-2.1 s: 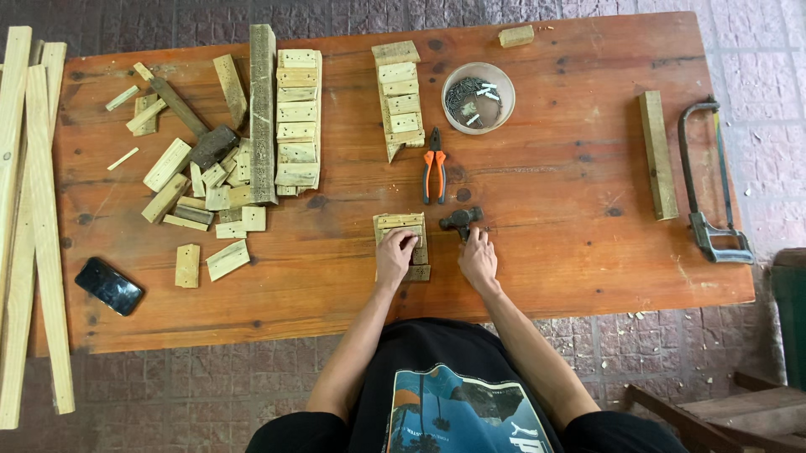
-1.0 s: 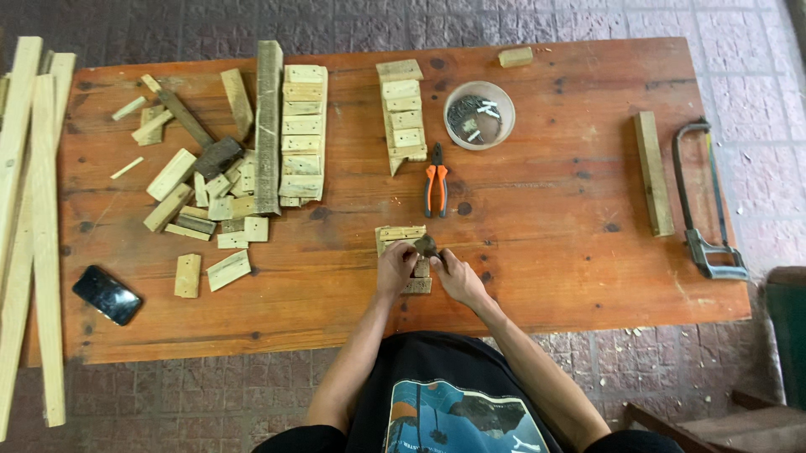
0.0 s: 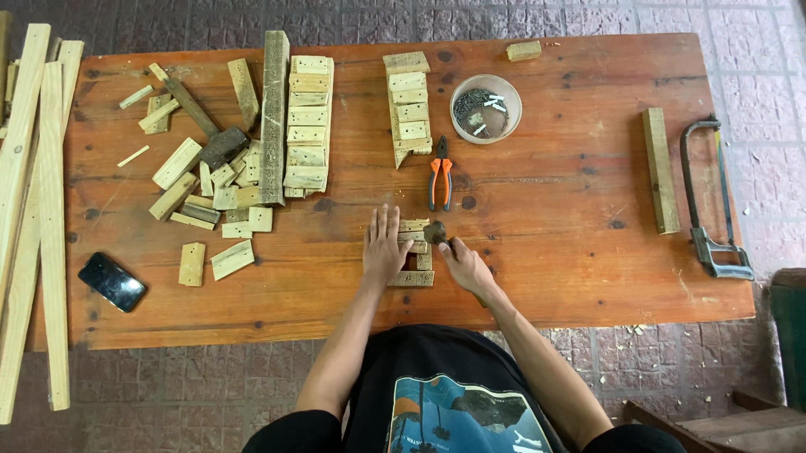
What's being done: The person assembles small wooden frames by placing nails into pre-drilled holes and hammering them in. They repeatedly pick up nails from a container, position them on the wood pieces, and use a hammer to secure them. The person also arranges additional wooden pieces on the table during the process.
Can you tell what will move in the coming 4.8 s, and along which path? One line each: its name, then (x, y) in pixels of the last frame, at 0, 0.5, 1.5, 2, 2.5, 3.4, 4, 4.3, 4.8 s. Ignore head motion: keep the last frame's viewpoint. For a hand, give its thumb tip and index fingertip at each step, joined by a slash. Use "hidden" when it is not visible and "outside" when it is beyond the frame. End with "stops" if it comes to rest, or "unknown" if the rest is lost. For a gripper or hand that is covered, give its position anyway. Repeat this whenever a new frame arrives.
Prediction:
hammer with yellow handle: (443, 245) (445, 245) (442, 251) (444, 253) (441, 255) (442, 249) (468, 243) (474, 231) (468, 227)
left hand: (411, 237)/(396, 211) (413, 243)/(402, 221) (413, 243)/(403, 223) (414, 242)/(403, 222) (414, 242)/(403, 223) (412, 240)/(402, 220) (412, 239)/(402, 218) (413, 242)/(403, 219) (432, 211)/(430, 200)
right hand: (442, 246)/(448, 253) (441, 246)/(447, 256) (438, 255)/(446, 252) (443, 255)/(449, 251) (436, 255)/(443, 253) (439, 252)/(447, 254) (459, 250)/(469, 250) (471, 246)/(478, 233) (462, 237)/(472, 228)

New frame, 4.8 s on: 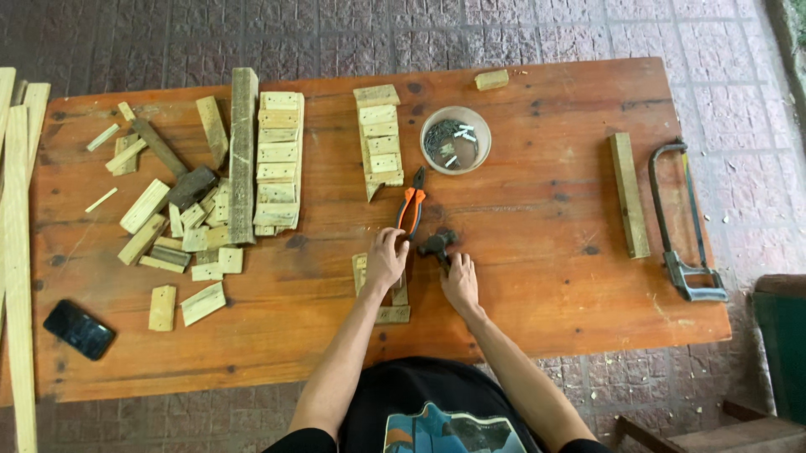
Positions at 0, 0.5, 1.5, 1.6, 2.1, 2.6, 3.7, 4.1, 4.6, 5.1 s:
hammer with yellow handle: (445, 259) (450, 271) (450, 271) (450, 271) (450, 271) (451, 263) (417, 276) (395, 290) stops
left hand: (407, 246)/(405, 235) (421, 203)/(421, 199) (425, 195)/(428, 197) (424, 195)/(428, 196) (417, 227)/(419, 220) (385, 273)/(386, 268) (374, 285)/(375, 281) stops
right hand: (440, 268)/(450, 259) (456, 168)/(458, 163) (443, 157)/(444, 153) (442, 166)/(442, 160) (422, 233)/(429, 220) (437, 267)/(444, 260) (418, 281)/(420, 284) (394, 298)/(399, 297) stops

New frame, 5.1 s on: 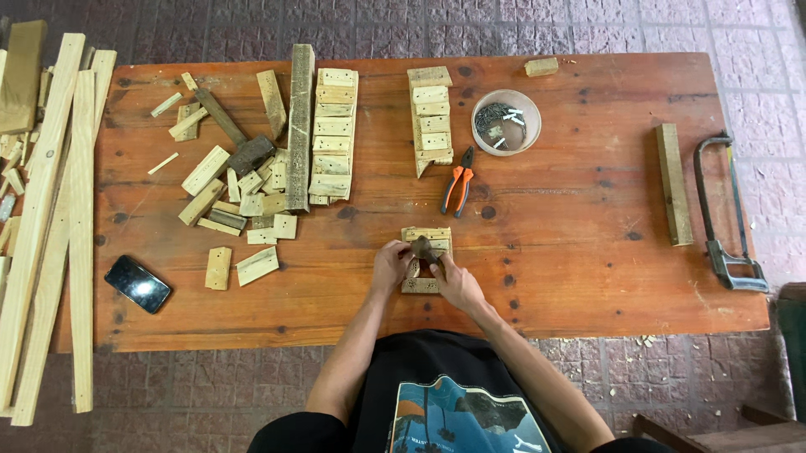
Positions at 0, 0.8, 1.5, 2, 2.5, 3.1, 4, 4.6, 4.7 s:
left hand: (415, 256)/(414, 252) (416, 254)/(414, 251) (413, 251)/(405, 226) stops

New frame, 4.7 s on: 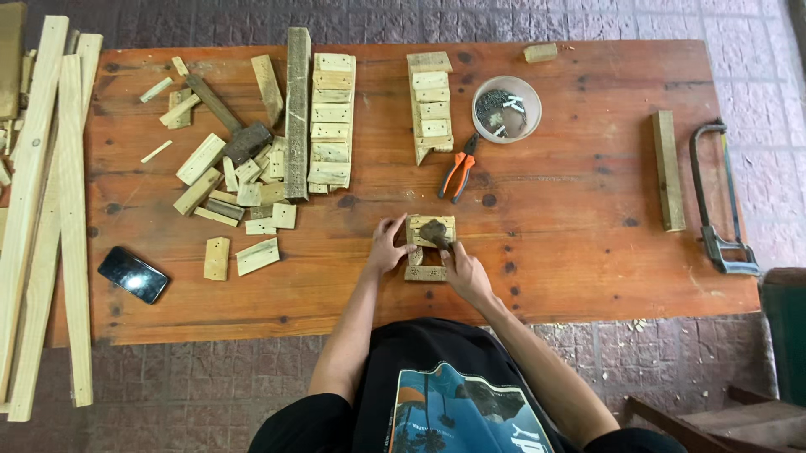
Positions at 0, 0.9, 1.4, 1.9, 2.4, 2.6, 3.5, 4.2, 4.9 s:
hammer with yellow handle: (442, 243) (487, 234) (486, 234) (486, 236) (489, 243) stops
short dark wooden slat: (261, 211) (261, 211) (261, 211) (261, 211) (261, 211) (261, 211) hidden (263, 209) (289, 220)
left hand: (419, 246)/(406, 213) (420, 241)/(405, 215) (423, 240)/(405, 216) (420, 241)/(404, 217) (377, 246)/(369, 234) (350, 250)/(347, 242) (261, 225)/(252, 206) (261, 222)/(249, 211) (291, 229)/(276, 220)
right hand: (443, 251)/(448, 253) (486, 253)/(493, 239) (484, 256)/(492, 238) (476, 260)/(484, 241) (426, 258)/(426, 251) (401, 261)/(401, 253) (287, 252)/(286, 231) (289, 249)/(295, 236) (319, 239)/(325, 232)

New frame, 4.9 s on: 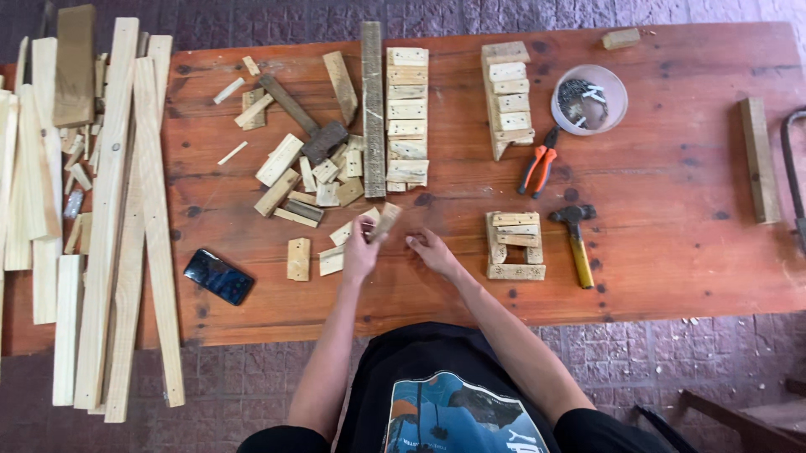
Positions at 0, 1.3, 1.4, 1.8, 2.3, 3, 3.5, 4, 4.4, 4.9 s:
short dark wooden slat: (384, 223) (518, 258) (520, 257) (524, 255) (524, 255) (523, 250) (542, 249) stops
left hand: (385, 232)/(370, 223) (508, 269)/(505, 251) (510, 269)/(504, 249) (513, 264)/(502, 247) (512, 265)/(501, 247) (510, 258)/(499, 242) (528, 238)/(514, 228) (565, 169)/(559, 174) (581, 158)/(573, 162) (577, 158)/(569, 162)
right hand: (408, 241)/(410, 233) (541, 271)/(532, 256) (543, 270)/(537, 256) (541, 266)/(547, 251) (542, 266)/(547, 252) (541, 262)/(543, 246) (559, 238)/(563, 227) (597, 134)/(596, 132) (569, 119)/(564, 116) (562, 121)/(560, 121)

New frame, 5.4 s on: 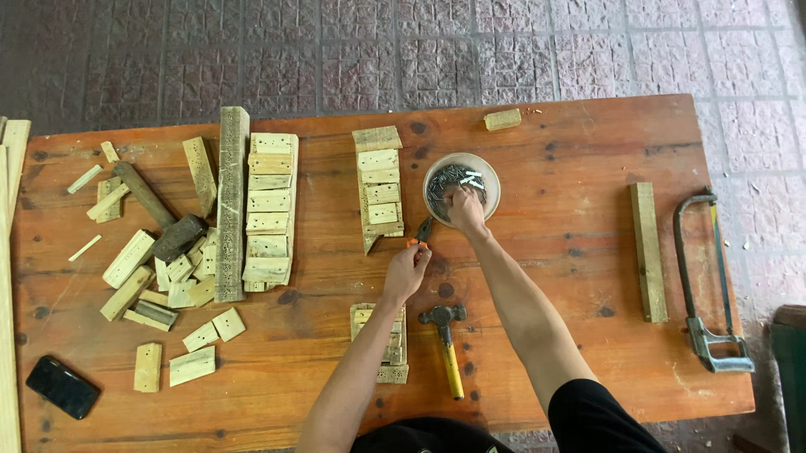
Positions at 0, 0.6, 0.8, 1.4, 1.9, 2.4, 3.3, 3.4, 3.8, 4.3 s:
left hand: (429, 254)/(427, 255) (427, 253)/(426, 255) (427, 253)/(426, 255) (428, 258)/(426, 260) (427, 254)/(426, 258) (427, 255)/(427, 258) (425, 256)/(425, 258) (425, 256)/(425, 258) (419, 304)/(416, 291) (394, 357)/(394, 350)
right hand: (446, 201)/(447, 202) (454, 195)/(454, 196) (456, 196)/(456, 197) (458, 204)/(459, 205) (445, 211)/(448, 204) (444, 204)/(445, 203) (452, 203)/(457, 203) (452, 213)/(456, 215) (424, 296)/(428, 290) (423, 336)/(431, 334)

